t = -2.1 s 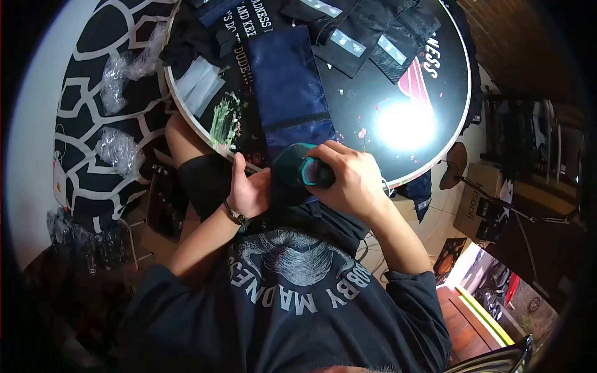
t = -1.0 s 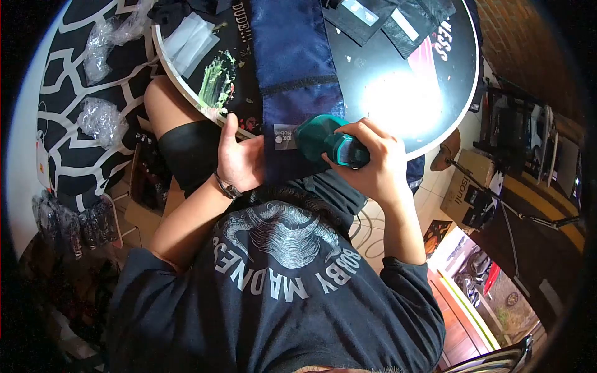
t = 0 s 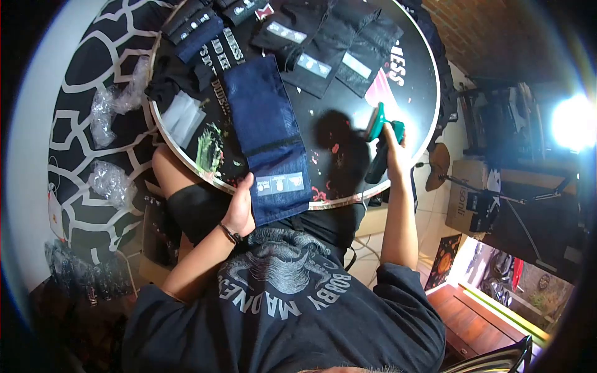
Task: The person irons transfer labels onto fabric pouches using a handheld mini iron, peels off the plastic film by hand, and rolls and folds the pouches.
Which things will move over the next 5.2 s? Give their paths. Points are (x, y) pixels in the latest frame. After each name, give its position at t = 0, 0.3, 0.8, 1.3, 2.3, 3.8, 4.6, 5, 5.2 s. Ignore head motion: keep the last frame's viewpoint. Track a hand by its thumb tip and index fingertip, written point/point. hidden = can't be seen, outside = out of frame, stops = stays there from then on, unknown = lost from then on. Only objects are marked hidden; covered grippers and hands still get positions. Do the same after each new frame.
navy fabric pouch: (268, 138) (265, 135) (267, 135) (271, 139) (365, 60) (360, 54) stops
orange rectangular pad: hidden hidden (211, 197) (198, 182) (201, 155) hidden (150, 106) (151, 139) (215, 175)
black fabric strip: (175, 81) (175, 81) (175, 81) (175, 81) (175, 81) (192, 89) (217, 122) (237, 129) (245, 138)
left hand: (250, 172)/(278, 170) (246, 182)/(254, 183) (202, 201)/(198, 192) (189, 180)/(184, 173) (193, 149)/(188, 140) (171, 111)/(161, 94) (151, 133)/(150, 114) (163, 146)/(153, 135) (214, 173)/(207, 154)
right hand: (381, 129)/(391, 124) (404, 119)/(410, 118) (415, 118)/(427, 118) (265, 80)/(259, 65) (402, 17)/(407, 13) (117, 56)/(119, 64) (301, 114)/(300, 132) (280, 130)/(274, 119) (278, 141)/(282, 118)

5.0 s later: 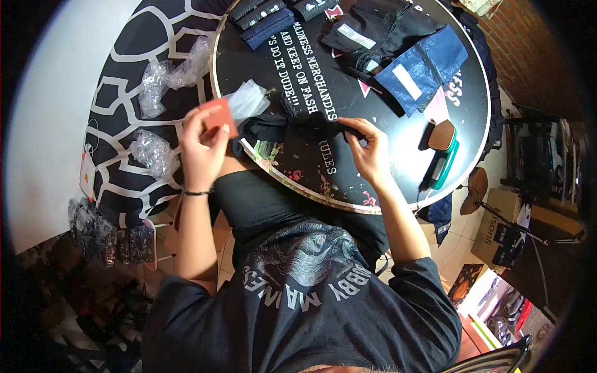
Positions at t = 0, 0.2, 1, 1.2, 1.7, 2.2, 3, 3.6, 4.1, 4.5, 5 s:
navy fabric pouch: hidden hidden hidden hidden hidden hidden (450, 203) (448, 208) (458, 213) (494, 243) (465, 237)
orange rectangular pad: (217, 117) (281, 165) (243, 157) (246, 185) (209, 192) (240, 161) (284, 121) (294, 119) (302, 116) stops
black fabric strip: (303, 123) (313, 133) (302, 162) (270, 168) (302, 142) (252, 36) (253, 70) stops
left hand: (229, 127)/(220, 114) (279, 162)/(275, 142) (264, 153)/(260, 154) (264, 175)/(257, 178) (195, 153)/(201, 162) (123, 59)/(133, 54) (330, 135)/(326, 118) (343, 152)/(330, 108) (364, 159)/(352, 115) (422, 228)/(441, 221) (421, 250)/(464, 219)
right hand: (348, 132)/(344, 120) (346, 142)/(354, 122) (355, 172)/(352, 160) (279, 187)/(280, 166) (354, 119)/(343, 128) (318, 68)/(309, 40) (466, 210)/(462, 211) (441, 190)/(443, 197) (457, 212)/(456, 217) (500, 259)/(500, 253) (466, 238)/(461, 215)

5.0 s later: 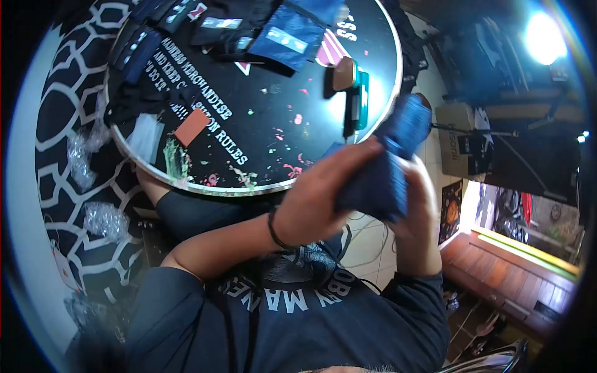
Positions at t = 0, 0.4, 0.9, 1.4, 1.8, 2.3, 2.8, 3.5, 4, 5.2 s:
navy fabric pouch: (384, 163) (248, 113) (242, 113) (246, 119) (239, 129) (240, 137) (241, 137) (240, 132) (237, 129) (234, 127)
orange rectangular pad: (191, 127) (194, 124) (197, 120) (198, 169) hidden hidden hidden hidden hidden hidden
left hand: (351, 200)/(378, 143) (219, 88)/(219, 80) (200, 127)/(190, 106) (204, 164)/(200, 157) (251, 189)/(262, 182) (218, 171)/(244, 164) (231, 176)/(243, 170) (226, 179)/(236, 177) (239, 181)/(245, 175) (235, 181)/(242, 172)
right hand: (398, 163)/(382, 140) (241, 85)/(250, 72) (290, 163)/(308, 135) (291, 165)/(292, 143) (282, 178)/(270, 157) (279, 194)/(274, 159) (274, 174)/(273, 162) (276, 163)/(272, 160) (280, 163)/(276, 159) (348, 111)/(373, 101)

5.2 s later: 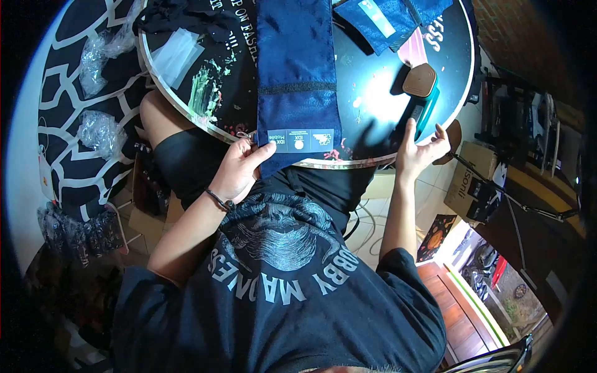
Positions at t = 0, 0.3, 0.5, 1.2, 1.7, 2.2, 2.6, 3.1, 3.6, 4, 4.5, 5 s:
teal mini iron: (422, 97) (422, 97) (422, 97) (422, 97) (422, 97) (422, 97) (422, 97) (425, 92) (327, 148) (305, 146) (306, 147) (299, 151)
left hand: (272, 146)/(283, 138) (275, 146)/(285, 135) (275, 148)/(284, 138) (275, 144)/(282, 137) (275, 145)/(285, 141) (275, 150)/(286, 144) (275, 149)/(286, 144) (270, 142)/(284, 140) (256, 131)/(276, 131) (244, 127)/(257, 128) (261, 135)/(278, 142) (271, 140)/(278, 150)
right hand: (412, 120)/(439, 125) (327, 141)/(325, 131) (320, 139)/(319, 137) (319, 142)/(317, 135) (320, 142)/(320, 135) (319, 141)/(320, 134) (413, 118)/(442, 119) (416, 115)/(435, 110) (350, 173)/(357, 132) (332, 171)/(320, 129) (333, 171)/(319, 130) (305, 172)/(299, 134)

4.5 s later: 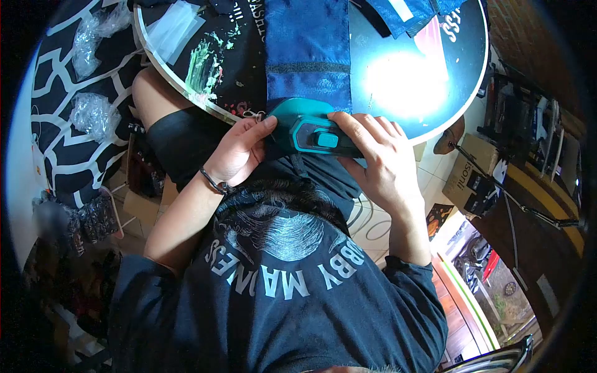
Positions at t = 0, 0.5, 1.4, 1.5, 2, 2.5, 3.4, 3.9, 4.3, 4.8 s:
teal mini iron: (317, 131) (311, 136) (306, 137) (306, 137) (305, 137) (306, 138) (292, 143) stops
left hand: (268, 115)/(287, 124) (278, 121)/(286, 133) (239, 104)/(297, 117) (234, 102)/(296, 118) (210, 102)/(294, 120) (210, 102)/(297, 119) (207, 101)/(297, 120) (205, 101)/(296, 120) (204, 101)/(294, 118) (209, 97)/(295, 116)
right hand: (345, 159)/(335, 113) (316, 159)/(313, 117) (320, 157)/(310, 121) (320, 157)/(309, 122) (320, 160)/(311, 123) (319, 160)/(311, 125) (311, 161)/(300, 125) (310, 161)/(301, 124) (308, 155)/(300, 120) (300, 159)/(297, 122)

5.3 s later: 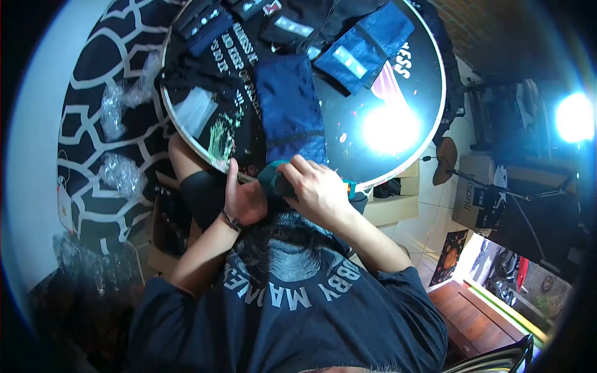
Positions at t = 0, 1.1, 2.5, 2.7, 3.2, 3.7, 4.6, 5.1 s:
teal mini iron: (282, 180) (285, 180) (311, 172) (301, 177) stops
left hand: (229, 161)/(282, 171) (227, 157)/(282, 166) (239, 149)/(294, 162) (232, 152)/(292, 164) (225, 156)/(284, 166) stops
right hand: (287, 194)/(284, 172) (289, 195)/(290, 172) (316, 183)/(318, 159) (310, 191)/(304, 166) (304, 192)/(299, 168) (305, 192)/(300, 167) (306, 196)/(302, 171) (305, 193)/(304, 170)

